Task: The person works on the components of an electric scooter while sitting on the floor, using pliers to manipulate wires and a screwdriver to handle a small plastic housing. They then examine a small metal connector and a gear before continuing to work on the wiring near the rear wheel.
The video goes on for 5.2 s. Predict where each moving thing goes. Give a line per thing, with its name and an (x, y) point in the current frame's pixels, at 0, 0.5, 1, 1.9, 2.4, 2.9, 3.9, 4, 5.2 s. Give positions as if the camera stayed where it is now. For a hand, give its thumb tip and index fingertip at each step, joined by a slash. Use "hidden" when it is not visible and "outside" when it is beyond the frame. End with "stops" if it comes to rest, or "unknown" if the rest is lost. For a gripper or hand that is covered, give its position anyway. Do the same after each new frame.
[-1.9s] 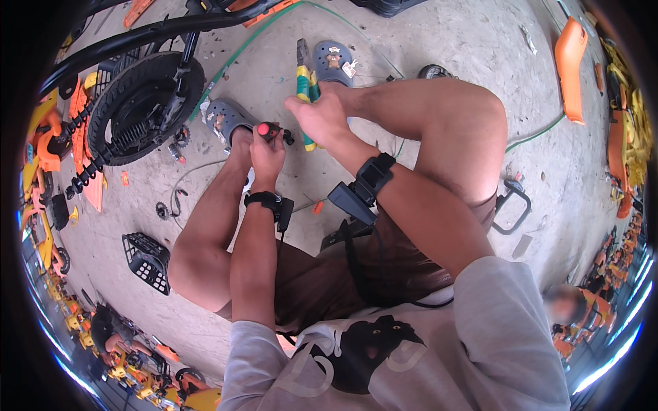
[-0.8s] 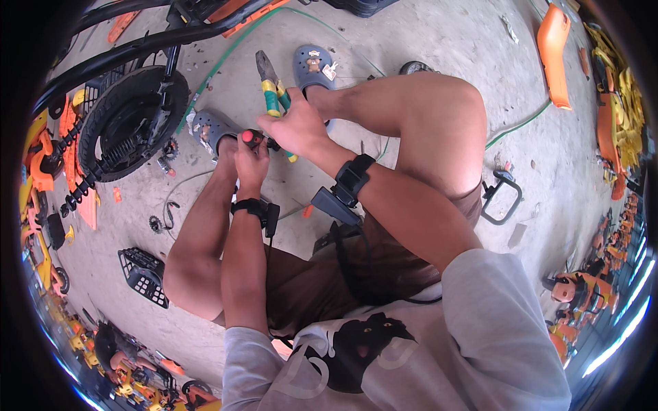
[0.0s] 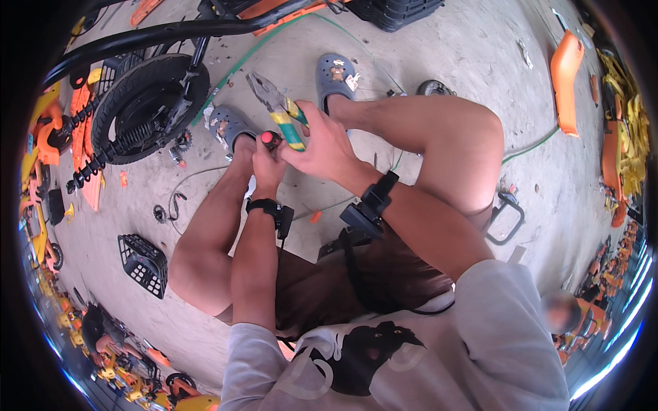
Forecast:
green and yellow pliers: (283, 113) (272, 135) (278, 144) (293, 153) (302, 90) (297, 91) (284, 153) (281, 153) (264, 133)
red and black screwdriver: (270, 140) (267, 143) (267, 144) (271, 148) (243, 150) (261, 147) (272, 152) (271, 151) (275, 146)
left hand: (280, 144)/(268, 136) (280, 147)/(267, 139) (280, 150)/(268, 140) (282, 149)/(269, 142) (261, 145)/(252, 142) (275, 145)/(265, 142) (279, 154)/(269, 145) stops
right hand: (284, 149)/(296, 109) (286, 159)/(289, 123) (292, 167)/(294, 136) (300, 174)/(309, 144) (287, 116)/(314, 102) (286, 120)/(311, 104) (290, 172)/(295, 143) (288, 171)/(292, 141) (269, 175)/(273, 135)

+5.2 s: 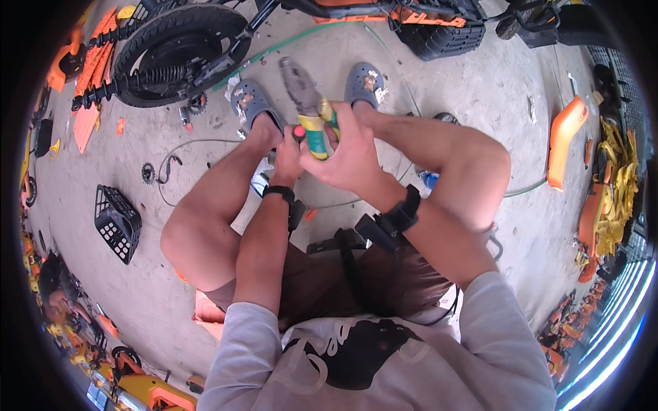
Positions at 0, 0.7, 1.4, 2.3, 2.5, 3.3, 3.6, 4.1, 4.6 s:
green and yellow pliers: (311, 113) (301, 115) (371, 92) (339, 141) (339, 141) (339, 141) hidden hidden hidden
red and black screwdriver: (299, 134) (289, 134) (268, 124) (180, 173) (175, 181) (106, 219) (113, 229) (115, 252) (113, 231)
lock cylinder with cable: (302, 138) (302, 138) (302, 138) (302, 138) (306, 142) (99, 273) (81, 274) (72, 271) (81, 260)
black lock housing bracket: (303, 140) (303, 140) (303, 140) (303, 140) (307, 141) (120, 198) (123, 208) (120, 211) (131, 204)
left hand: (305, 141)/(296, 127) (298, 143)/(289, 130) (289, 123)/(277, 119) (183, 163)/(179, 157) (179, 166)/(173, 158) (110, 213)/(111, 178) (117, 222)/(133, 169) (123, 232)/(124, 180) (122, 213)/(135, 170)
right hand: (308, 153)/(322, 117) (301, 153)/(318, 118) (351, 101)/(360, 107) (308, 153)/(313, 132) (304, 150)/(308, 135) (154, 210)/(111, 191) (166, 227)/(109, 218) (162, 223)/(114, 211) (170, 228)/(119, 196)

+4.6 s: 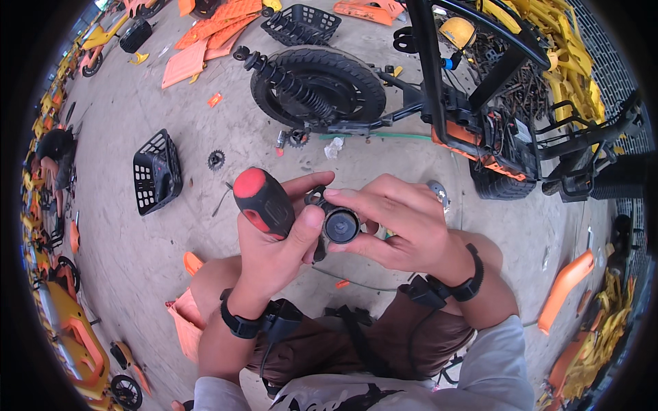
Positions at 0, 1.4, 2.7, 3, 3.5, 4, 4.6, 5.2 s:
red and black screwdriver: (267, 206) (272, 195) (277, 202) (269, 200) (288, 186) (289, 185) (264, 194) (276, 228)
lock cylinder with cable: (340, 225) (354, 215) (360, 214) (322, 203) (338, 236) (341, 227) (324, 205) (296, 231)
black lock housing bracket: (323, 204) (337, 185) (347, 184) (328, 196) (312, 221) (314, 212) (328, 204) (356, 201)
left hand: (319, 207)/(319, 177) (312, 199)/(322, 166) (331, 222)/(325, 188) (288, 192)/(319, 195) (285, 184)/(326, 209) (287, 180)/(330, 206) (283, 184)/(308, 203) (338, 230)/(326, 190)
right hand: (339, 243)/(334, 195) (337, 226)/(342, 185) (347, 214)/(334, 202) (334, 237)/(356, 162) (332, 244)/(343, 183) (339, 232)/(348, 180) (349, 221)/(352, 212) (358, 215)/(354, 184)

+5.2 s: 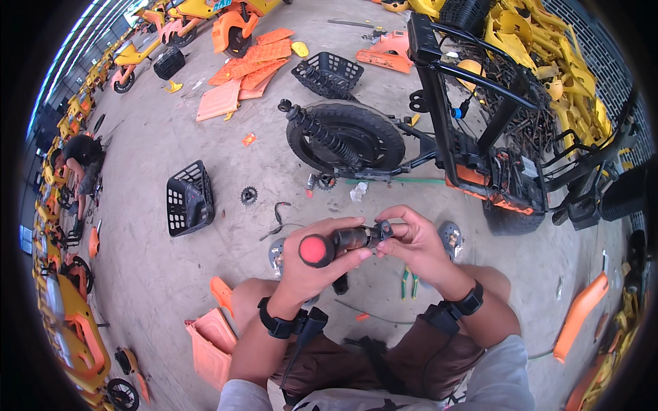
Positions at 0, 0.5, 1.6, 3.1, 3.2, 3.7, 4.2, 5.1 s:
red and black screwdriver: (318, 251) (330, 267) (311, 225) (255, 216) (251, 217) (295, 216) (276, 209) (305, 210)
lock cylinder with cable: (347, 239) (357, 247) (339, 212) (273, 188) (274, 188) (335, 207) (301, 183) (354, 215)
black lock housing bracket: (379, 233) (375, 238) (363, 243) (367, 241) (373, 237) (380, 231) (357, 251) (357, 251)
left hand: (365, 254)/(357, 224) (368, 260)/(365, 229) (323, 212)/(336, 211) (253, 188)/(270, 179) (256, 189)/(269, 179) (329, 211)/(330, 188) (281, 185)/(301, 179) (349, 220)/(354, 197)
right hand: (380, 244)/(378, 221) (372, 258)/(360, 229) (376, 244)/(360, 226) (373, 244)/(362, 230) (375, 248)/(368, 229) (387, 240)/(386, 225) (378, 223)/(371, 215) (400, 227)/(398, 212)

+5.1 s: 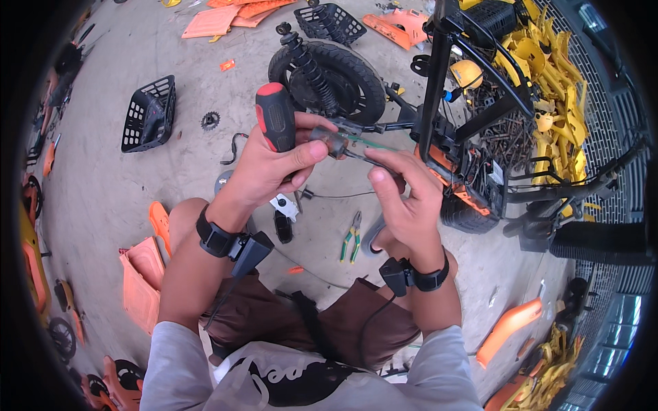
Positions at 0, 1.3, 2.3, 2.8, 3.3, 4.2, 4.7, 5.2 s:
green and yellow pliers: (353, 236) (353, 236) (353, 236) (353, 236) (353, 236) (358, 242) (341, 260) (337, 221)
red and black screwdriver: (277, 123) (280, 208) (304, 169) (313, 156) (283, 174) (269, 173) (172, 190) (208, 229)
lock cylinder with cable: (328, 142) (350, 177) (347, 162) (328, 218) (322, 235) (320, 242) (320, 242) hidden
left hand: (323, 143)/(332, 125) (335, 197)/(337, 161) (336, 178)/(336, 147) (328, 174)/(326, 151) (294, 189)/(289, 166) (250, 181)/(254, 158) (173, 203)/(169, 199) (180, 245)/(178, 241)
right hand: (374, 168)/(376, 151) (345, 199)/(356, 165) (347, 181)/(360, 144) (327, 179)/(332, 158) (320, 237)/(323, 229) (330, 254)/(343, 260) (323, 255)/(319, 259) (319, 244)/(333, 251)

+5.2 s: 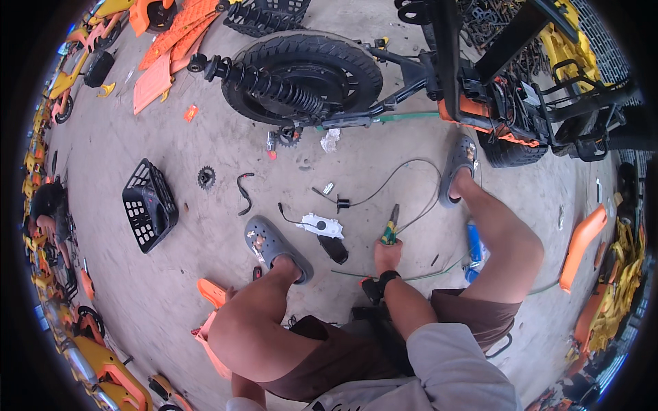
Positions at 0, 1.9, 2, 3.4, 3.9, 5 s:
green and yellow pliers: (391, 230) (393, 200) (386, 200) (423, 246) (428, 243) (380, 314)
lock cylinder with cable: hidden (378, 204) (378, 204) hidden outside hidden
left hand: (244, 304)/(240, 301) (366, 215)/(366, 213) (365, 213)/(365, 212) (100, 391)/(103, 366) unknown
right hand: (379, 243)/(395, 242) (407, 216)/(406, 211) (406, 211)/(403, 205) (430, 205)/(428, 202) (431, 198)/(429, 199) (396, 332)/(344, 248)

